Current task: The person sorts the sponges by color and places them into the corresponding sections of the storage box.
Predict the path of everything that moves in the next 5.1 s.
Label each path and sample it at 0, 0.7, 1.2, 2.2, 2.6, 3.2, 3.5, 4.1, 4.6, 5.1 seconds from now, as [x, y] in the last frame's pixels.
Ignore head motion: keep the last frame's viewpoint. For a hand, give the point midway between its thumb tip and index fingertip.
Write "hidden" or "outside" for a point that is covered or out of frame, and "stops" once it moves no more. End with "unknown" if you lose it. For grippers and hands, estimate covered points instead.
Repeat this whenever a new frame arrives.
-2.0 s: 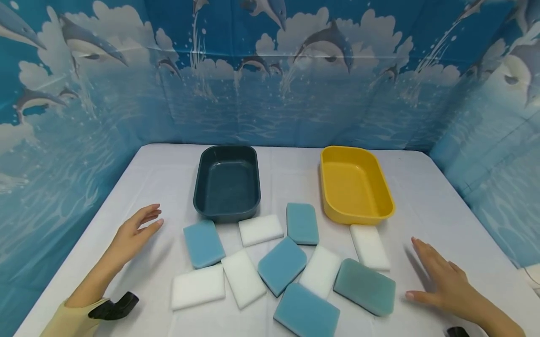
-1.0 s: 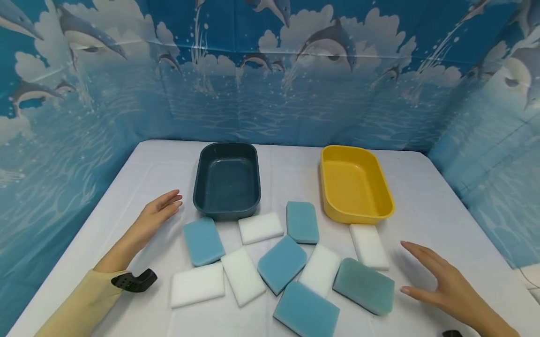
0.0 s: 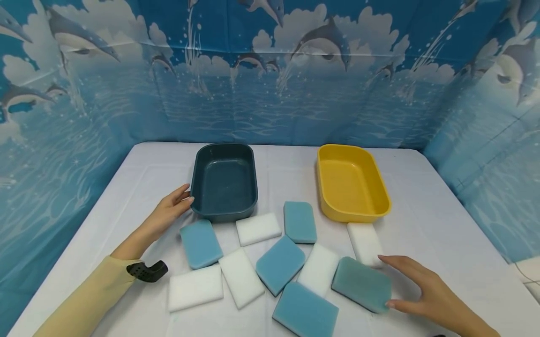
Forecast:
gray-green sponge: [361, 285] [361, 285] [362, 285] [366, 271] [358, 261] [357, 255] [349, 245] [332, 224] [313, 209] [303, 199]
right hand: [390, 280] [381, 291] [376, 292] [383, 277] [376, 267] [375, 261] [369, 250] [351, 229] [332, 212] [320, 202]

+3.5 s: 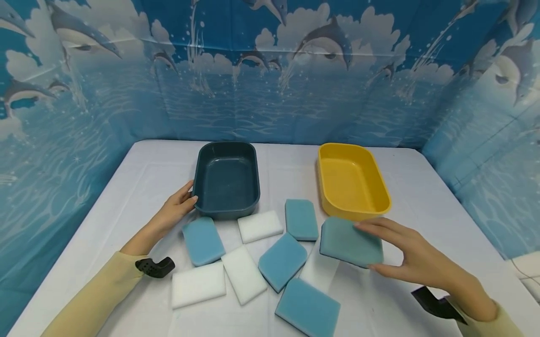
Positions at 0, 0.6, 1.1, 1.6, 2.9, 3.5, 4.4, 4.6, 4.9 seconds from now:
gray-green sponge: [351, 242] [335, 222] [316, 206] [305, 197] [272, 178] [255, 174] [240, 167] [238, 168] [234, 164]
right hand: [371, 247] [353, 227] [334, 210] [322, 200] [288, 179] [270, 174] [255, 168] [253, 168] [249, 165]

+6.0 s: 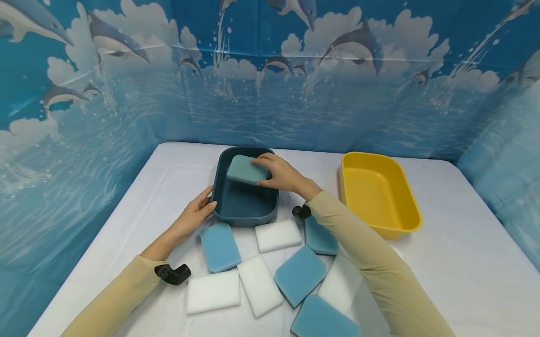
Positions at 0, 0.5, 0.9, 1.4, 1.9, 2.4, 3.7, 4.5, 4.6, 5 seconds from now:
right hand: [262, 173] [262, 166] [265, 165] [269, 168] [276, 171] [285, 181] [319, 233] [335, 245] [338, 248] [344, 265]

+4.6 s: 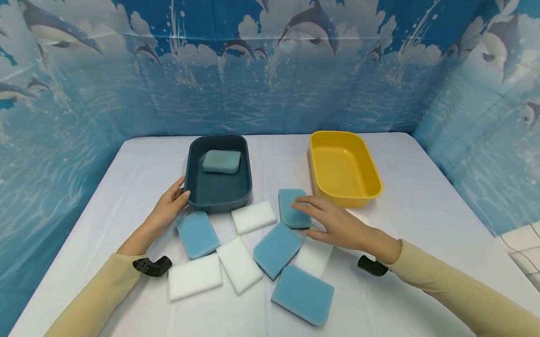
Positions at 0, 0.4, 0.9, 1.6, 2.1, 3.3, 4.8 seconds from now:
light blue sponge: [302, 295] [302, 295] [302, 295] [302, 295] [302, 295] [305, 292] [284, 246]
right hand: [306, 221] [313, 235] [314, 254] [310, 297] [307, 309] [311, 307] [292, 255]

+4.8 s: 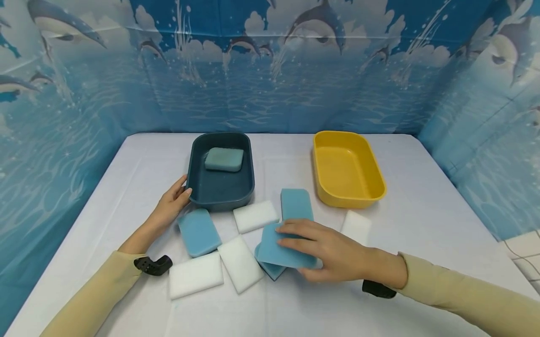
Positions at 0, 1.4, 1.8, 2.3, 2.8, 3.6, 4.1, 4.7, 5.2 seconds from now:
light blue sponge: [287, 247] [269, 199] [263, 194] [253, 186] [242, 176] [238, 170] [233, 171] [227, 173] [223, 173]
right hand: [295, 257] [276, 208] [271, 202] [262, 194] [251, 183] [248, 176] [242, 177] [235, 178] [232, 178]

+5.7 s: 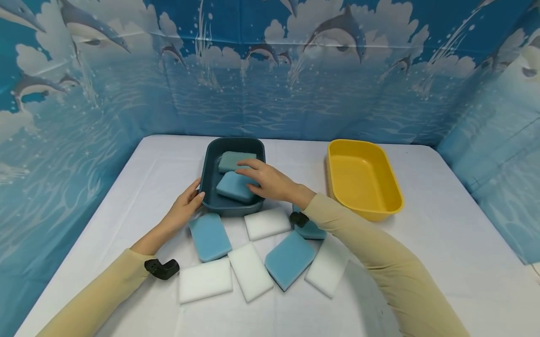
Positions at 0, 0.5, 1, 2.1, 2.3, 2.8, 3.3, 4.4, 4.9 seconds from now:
right hand: [249, 179] [250, 179] [251, 179] [255, 181] [257, 181] [266, 183] [277, 187] [302, 194] [309, 198]

